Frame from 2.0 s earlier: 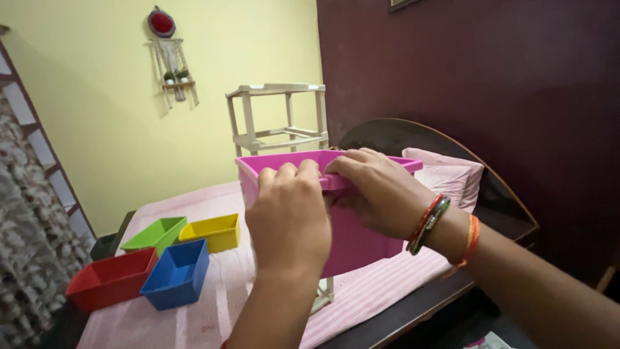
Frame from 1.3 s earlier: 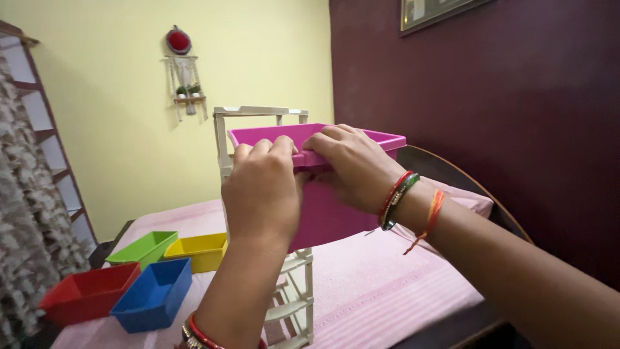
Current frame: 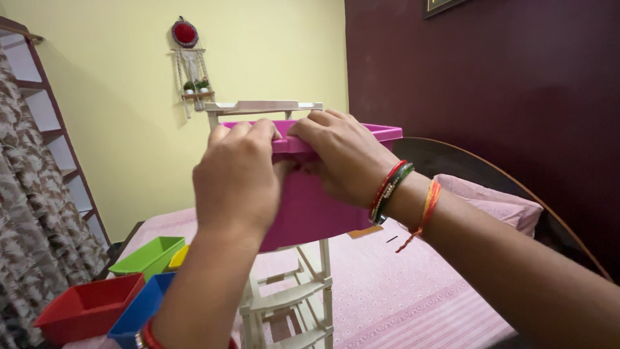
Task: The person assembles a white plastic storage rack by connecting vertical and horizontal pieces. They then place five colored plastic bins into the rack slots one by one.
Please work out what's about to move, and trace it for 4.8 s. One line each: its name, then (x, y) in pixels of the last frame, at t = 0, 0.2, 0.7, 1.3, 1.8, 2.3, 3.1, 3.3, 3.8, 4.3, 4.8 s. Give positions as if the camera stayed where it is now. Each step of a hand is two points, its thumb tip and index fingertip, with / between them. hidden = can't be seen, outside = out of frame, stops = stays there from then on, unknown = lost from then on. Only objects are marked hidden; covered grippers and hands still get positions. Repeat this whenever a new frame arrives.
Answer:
pink plastic bin: (302, 184) (305, 177) (311, 172) (318, 169) (297, 150) (278, 152) (275, 152) (276, 155) (277, 157) (274, 157) (255, 147)
left hand: (290, 160)/(270, 140) (280, 156)/(262, 134) (276, 152)/(256, 137) (276, 154)/(245, 133) (166, 118)/(164, 118) (191, 125)/(201, 130) (187, 129)/(200, 141) (186, 130)/(199, 137) (198, 143)/(191, 145) (200, 140)/(197, 145) (202, 137)/(208, 142)
right hand: (308, 168)/(297, 142) (304, 161)/(291, 133) (290, 156)/(279, 132) (292, 152)/(278, 132) (295, 145)/(282, 127) (306, 141)/(287, 119) (308, 146)/(288, 116) (313, 148)/(294, 120) (317, 147)/(302, 116) (303, 151)/(283, 126) (278, 142)/(260, 113)

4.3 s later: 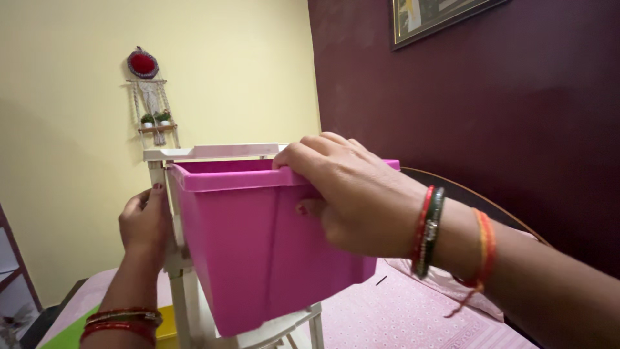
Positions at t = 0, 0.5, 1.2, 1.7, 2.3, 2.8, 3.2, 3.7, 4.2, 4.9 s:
pink plastic bin: (274, 238) (238, 209) (240, 193) (251, 194) (253, 199) (251, 201) (255, 199) (265, 222) stops
left hand: (159, 186)/(157, 192) (162, 183)/(171, 187) (163, 173)/(171, 176) (166, 178)/(174, 180) (182, 164)/(117, 148) (184, 167)/(162, 148) (175, 173)/(152, 153) (181, 183)/(145, 157) (137, 250)/(82, 229) outside
right hand: (306, 208)/(276, 174) (264, 190)/(240, 154) (243, 184)/(225, 141) (234, 182)/(221, 142) (230, 195)/(231, 141) (229, 195)/(242, 135) (261, 185)/(283, 131) (260, 188)/(281, 140) (176, 255)/(183, 198) outside

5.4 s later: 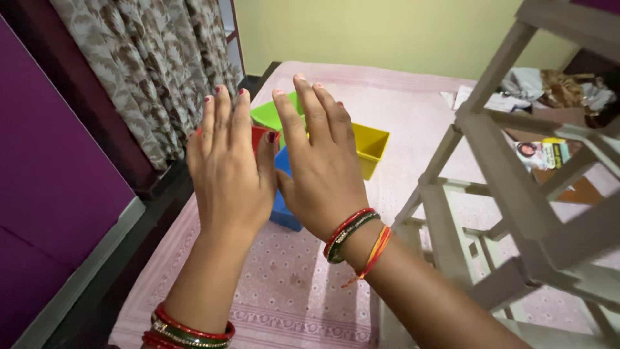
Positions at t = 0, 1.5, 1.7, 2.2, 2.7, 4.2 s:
blue plastic bin: (283, 194) (283, 194) (283, 194) (304, 186) (292, 212) outside
left hand: (271, 137)/(240, 95) (293, 246)/(282, 214) (289, 250)/(288, 223) (296, 231)/(298, 227) (302, 224)/(298, 213) outside
right hand: (281, 162)/(280, 95) (292, 242)/(292, 205) (297, 249)/(295, 215) (308, 247)/(305, 228) (310, 233)/(310, 220) outside

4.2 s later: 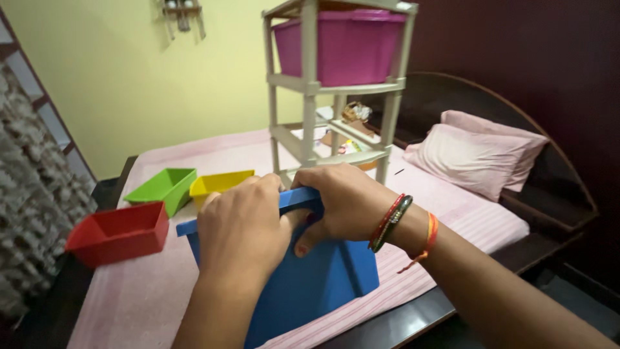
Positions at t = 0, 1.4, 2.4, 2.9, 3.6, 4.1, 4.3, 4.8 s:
blue plastic bin: (295, 262) (413, 155) (382, 131) (373, 130) (373, 124) (355, 135) (343, 134) (333, 130)
left hand: (303, 213)/(275, 201) (465, 152)/(463, 123) (424, 105)/(431, 89) (345, 10)/(300, 15) (283, 54)/(273, 72) (288, 64)/(287, 84) (288, 69)/(282, 87) (297, 71)/(284, 84)
right hand: (304, 254)/(302, 203) (460, 170)/(471, 124) (431, 132)/(436, 94) (423, 125)/(428, 87) (423, 125)/(429, 89) (391, 133)/(393, 102) (374, 134)/(377, 107) (353, 117)/(359, 94)

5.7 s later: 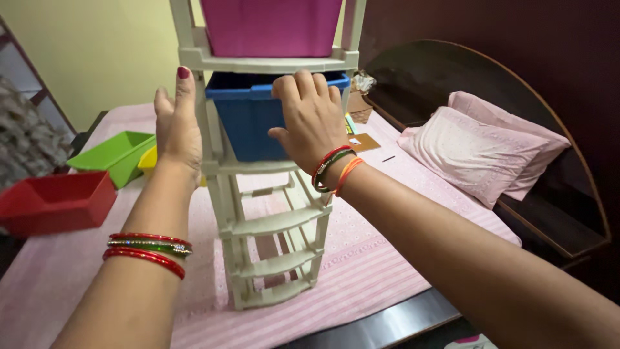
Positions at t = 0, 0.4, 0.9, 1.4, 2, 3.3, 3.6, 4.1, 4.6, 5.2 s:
blue plastic bin: (269, 116) (295, 110) stops
red plastic bin: (56, 203) (56, 203) (56, 203) (56, 203) (56, 203) (56, 203) (56, 203) (56, 203) (56, 203) (72, 207)
left hand: (185, 71)/(161, 89) (155, 126)/(133, 131) (36, 200)/(22, 191) outside outside (32, 178)/(5, 168) (74, 198)/(45, 187) (99, 215)/(76, 198) (107, 227)/(100, 210) (94, 229)/(93, 231)
right hand: (270, 133)/(276, 93) (206, 177)/(205, 127) (82, 247)/(41, 179) outside outside (22, 192)/(4, 154) (63, 195)/(49, 167) (97, 211)/(88, 189) (110, 231)/(108, 209) (131, 221)/(125, 222)

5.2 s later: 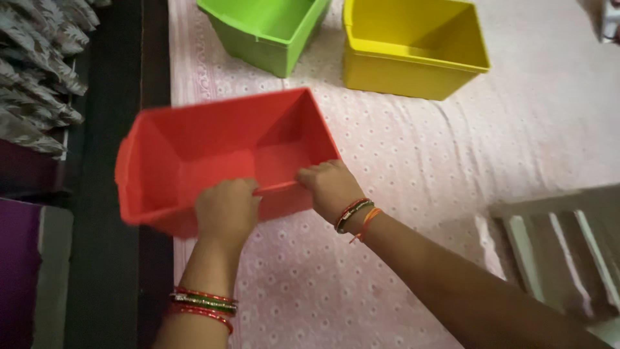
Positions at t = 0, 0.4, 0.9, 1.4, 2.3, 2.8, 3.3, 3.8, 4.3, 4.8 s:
red plastic bin: (228, 162) (240, 299) outside outside hidden hidden hidden hidden hidden hidden
left hand: (257, 195)/(252, 194) (300, 283)/(290, 285) outside outside unknown
right hand: (314, 186)/(303, 185) (304, 273)/(301, 265) outside outside unknown

